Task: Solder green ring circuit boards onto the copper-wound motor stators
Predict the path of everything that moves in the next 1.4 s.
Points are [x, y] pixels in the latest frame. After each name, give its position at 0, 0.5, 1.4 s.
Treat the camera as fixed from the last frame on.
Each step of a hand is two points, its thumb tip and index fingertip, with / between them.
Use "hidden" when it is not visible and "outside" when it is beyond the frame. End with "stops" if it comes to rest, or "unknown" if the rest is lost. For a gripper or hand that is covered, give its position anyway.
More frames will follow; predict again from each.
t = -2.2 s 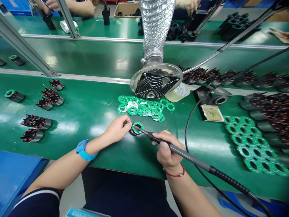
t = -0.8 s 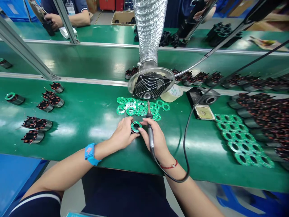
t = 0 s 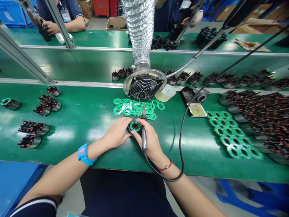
left hand: [132, 134]/[135, 121] [128, 133]/[135, 122] [126, 135]/[135, 123]

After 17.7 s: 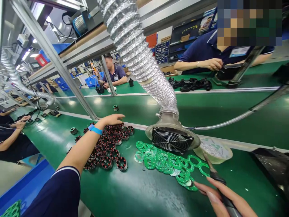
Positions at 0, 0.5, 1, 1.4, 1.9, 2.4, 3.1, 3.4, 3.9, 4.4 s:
soldering iron: hidden hidden [226, 202] outside [198, 194] [192, 186] [178, 204] outside outside outside
copper-wound motor stator: [121, 163] [121, 163] [121, 163] [120, 163] [140, 187] [149, 191] [146, 184] [148, 184] [148, 188] [149, 189]
left hand: [120, 124]/[124, 119] [109, 124]/[109, 121] [108, 121]/[110, 119] [116, 174]/[120, 166] [134, 193]/[136, 178] [148, 209]/[153, 187] [142, 194]/[153, 183] [148, 196]/[153, 180] [151, 199]/[155, 185] [151, 199]/[156, 185]

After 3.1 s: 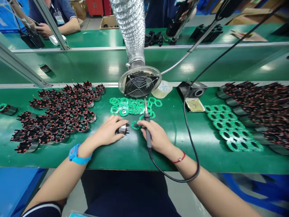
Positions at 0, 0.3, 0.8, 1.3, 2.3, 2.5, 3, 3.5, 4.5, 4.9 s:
soldering iron: [148, 127] [166, 139] [168, 143] [167, 142] [168, 145] [167, 145] [165, 148] [167, 148] [168, 146] [161, 138]
copper-wound motor stator: [123, 128] [124, 128] [125, 129] [126, 130] stops
left hand: [123, 134]/[130, 123] [127, 133]/[130, 121] [130, 133]/[132, 123] [130, 133]/[133, 123] [131, 134]/[134, 123] [130, 134]/[134, 124] [131, 134]/[135, 123] [130, 134]/[134, 124] [131, 134]/[135, 125] [131, 134]/[133, 124]
right hand: [142, 129]/[137, 122] [154, 134]/[151, 128] [156, 137]/[153, 135] [156, 137]/[154, 135] [157, 140]/[155, 138] [155, 139]/[154, 137] [154, 142]/[152, 140] [156, 143]/[154, 140] [157, 141]/[155, 136] [153, 134]/[148, 126]

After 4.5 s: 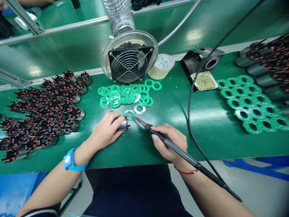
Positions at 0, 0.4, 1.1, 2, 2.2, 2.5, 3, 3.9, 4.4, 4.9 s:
soldering iron: [166, 141] [157, 131] [160, 127] [136, 121] [133, 123] [136, 123] [125, 118] [137, 120] [139, 121] [128, 119]
copper-wound motor stator: [123, 125] [121, 124] [120, 127] [121, 128] [120, 124] [119, 124] [117, 121] [120, 122] [121, 121] [118, 120]
green ring circuit board: [130, 115] [130, 115] [135, 116] [126, 128] [126, 123] [129, 124] [122, 118] [123, 121] [122, 118] [120, 117]
left hand: [123, 128]/[127, 119] [123, 129]/[124, 117] [123, 137]/[122, 118] [124, 136]/[124, 121] [123, 130]/[120, 120] [114, 128]/[119, 120] [118, 125]/[118, 118] [122, 125]/[127, 116] [124, 123]/[125, 111] [111, 125]/[113, 120]
right hand: [152, 134]/[150, 130] [147, 126]/[141, 118] [141, 119]/[150, 111] [124, 125]/[125, 110] [121, 129]/[122, 115] [123, 129]/[124, 115] [118, 123]/[113, 114] [128, 123]/[128, 110] [127, 122]/[128, 113] [120, 123]/[114, 111]

